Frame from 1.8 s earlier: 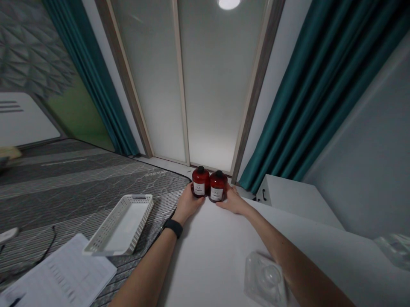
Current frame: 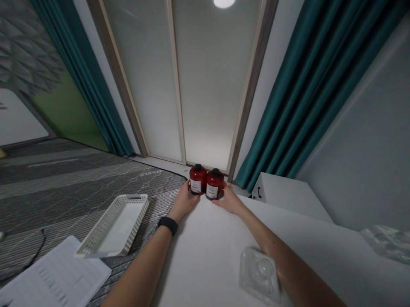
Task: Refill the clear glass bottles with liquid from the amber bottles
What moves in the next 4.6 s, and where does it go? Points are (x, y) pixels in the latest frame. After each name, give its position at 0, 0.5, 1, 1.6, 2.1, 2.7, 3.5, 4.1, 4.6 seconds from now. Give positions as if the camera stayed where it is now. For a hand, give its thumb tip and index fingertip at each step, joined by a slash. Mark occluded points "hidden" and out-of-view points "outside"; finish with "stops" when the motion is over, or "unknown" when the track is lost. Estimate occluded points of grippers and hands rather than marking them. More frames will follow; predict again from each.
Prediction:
square clear glass bottle: (259, 274) (259, 274) (259, 274) (258, 271) (260, 272) (267, 281) (268, 280) (271, 273) (312, 272)
left hand: (198, 195)/(194, 181) (198, 197)/(187, 183) (197, 204)/(194, 198) (268, 278)/(266, 257) (266, 302)/(270, 265) outside/(272, 268) outside/(274, 266) (276, 306)/(279, 264) (327, 305)/(325, 268)
right hand: (212, 201)/(217, 180) (219, 206)/(226, 181) (235, 217)/(238, 196) (283, 255)/(272, 247) (286, 300)/(275, 279) outside/(283, 274) outside/(283, 273) outside/(286, 265) (342, 305)/(327, 265)

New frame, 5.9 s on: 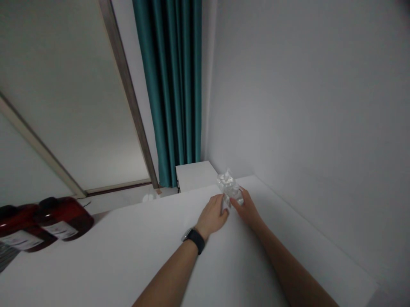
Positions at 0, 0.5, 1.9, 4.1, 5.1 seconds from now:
left hand: (225, 210)/(227, 195) (229, 212)/(228, 195) (229, 213)/(230, 202) (227, 210)/(225, 192) (222, 217)/(225, 208)

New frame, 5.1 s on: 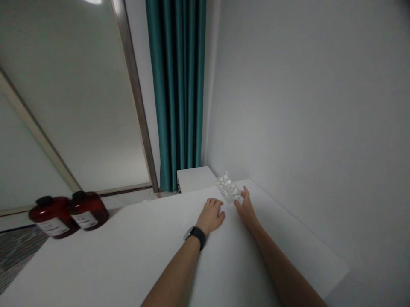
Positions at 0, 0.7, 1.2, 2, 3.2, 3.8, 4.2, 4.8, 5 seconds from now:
left hand: (222, 213)/(224, 206) (216, 228)/(219, 218) (172, 230)/(177, 222) (128, 278)/(137, 271) (132, 273)/(140, 269) (132, 269)/(142, 262) (132, 269)/(141, 256) (131, 271)/(141, 264) (131, 271)/(141, 264)
right hand: (235, 201)/(243, 186) (230, 217)/(237, 199) (192, 225)/(191, 211) (154, 265)/(146, 255) (157, 264)/(147, 258) (158, 263)/(148, 254) (158, 263)/(147, 252) (158, 263)/(147, 255) (157, 263)/(147, 256)

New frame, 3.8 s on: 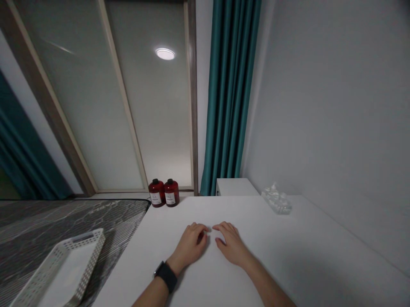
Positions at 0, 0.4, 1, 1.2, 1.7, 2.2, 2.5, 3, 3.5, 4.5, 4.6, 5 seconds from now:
square clear glass bottle: (281, 204) (281, 204) (281, 204) (281, 204) (281, 204) (281, 204) (281, 204) (281, 204) (266, 214) (219, 249) stops
square clear glass bottle: (270, 194) (270, 194) (270, 194) (270, 194) (270, 194) (270, 194) (270, 194) (269, 195) (253, 204) (211, 228) stops
left hand: (204, 235)/(210, 233) (204, 235)/(209, 229) (204, 236)/(209, 234) (204, 236)/(209, 234) (204, 237)/(209, 235) (204, 237)/(209, 236) (205, 236)/(209, 236) (207, 235)/(209, 237) (207, 236)/(210, 238) (209, 234)/(209, 221) stops
right hand: (219, 239)/(212, 230) (220, 239)/(212, 228) (219, 239)/(212, 231) (219, 239)/(211, 231) (219, 239)/(212, 231) (219, 239)/(211, 231) (223, 228)/(217, 220) (263, 180)/(265, 175) unknown

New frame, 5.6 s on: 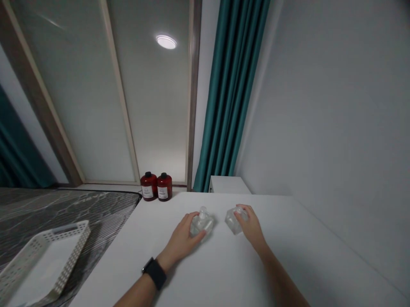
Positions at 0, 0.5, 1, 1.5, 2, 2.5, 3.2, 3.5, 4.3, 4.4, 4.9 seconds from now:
amber bottle with black cap: (165, 188) (165, 188) (165, 188) (165, 188) (165, 188) (164, 189) (169, 200) (176, 214) (181, 226) (182, 228) (184, 230)
square clear glass bottle: (236, 220) (248, 213) (258, 212) stops
square clear glass bottle: (202, 223) (204, 224) (206, 225) (207, 226) (205, 229) (205, 230) (205, 230) (205, 230) (215, 219) (217, 218) (213, 219)
left hand: (202, 231)/(200, 215) (203, 232)/(202, 215) (201, 235)/(205, 217) (202, 233)/(205, 217) (184, 214)/(188, 207) (164, 177)/(167, 175) (175, 185)/(171, 184) (180, 200)/(178, 199) (183, 221)/(181, 205) (183, 223)/(181, 207) (183, 228)/(181, 208)
right hand: (237, 212)/(236, 208) (244, 211)/(251, 198) (240, 214)/(240, 204) (216, 231)/(214, 211) (209, 235)/(214, 210) (210, 234)/(213, 211) (211, 235)/(213, 211) (211, 234)/(212, 211) (218, 221)/(222, 206) (220, 219)/(223, 205) (217, 218)/(212, 211)

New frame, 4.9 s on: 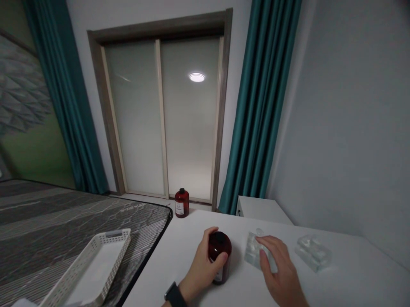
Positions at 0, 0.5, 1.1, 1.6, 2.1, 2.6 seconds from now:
square clear glass bottle: (258, 251) (260, 243) stops
left hand: (222, 255)/(218, 230) (225, 254)/(222, 231) (228, 254)/(224, 237) (229, 250)/(225, 239) (229, 254)/(224, 239) (229, 254)/(225, 239)
right hand: (262, 251)/(255, 241) (217, 235)/(216, 236) (223, 243)/(218, 249) (227, 247)/(216, 244) (227, 246)/(218, 246) (226, 246)/(217, 248)

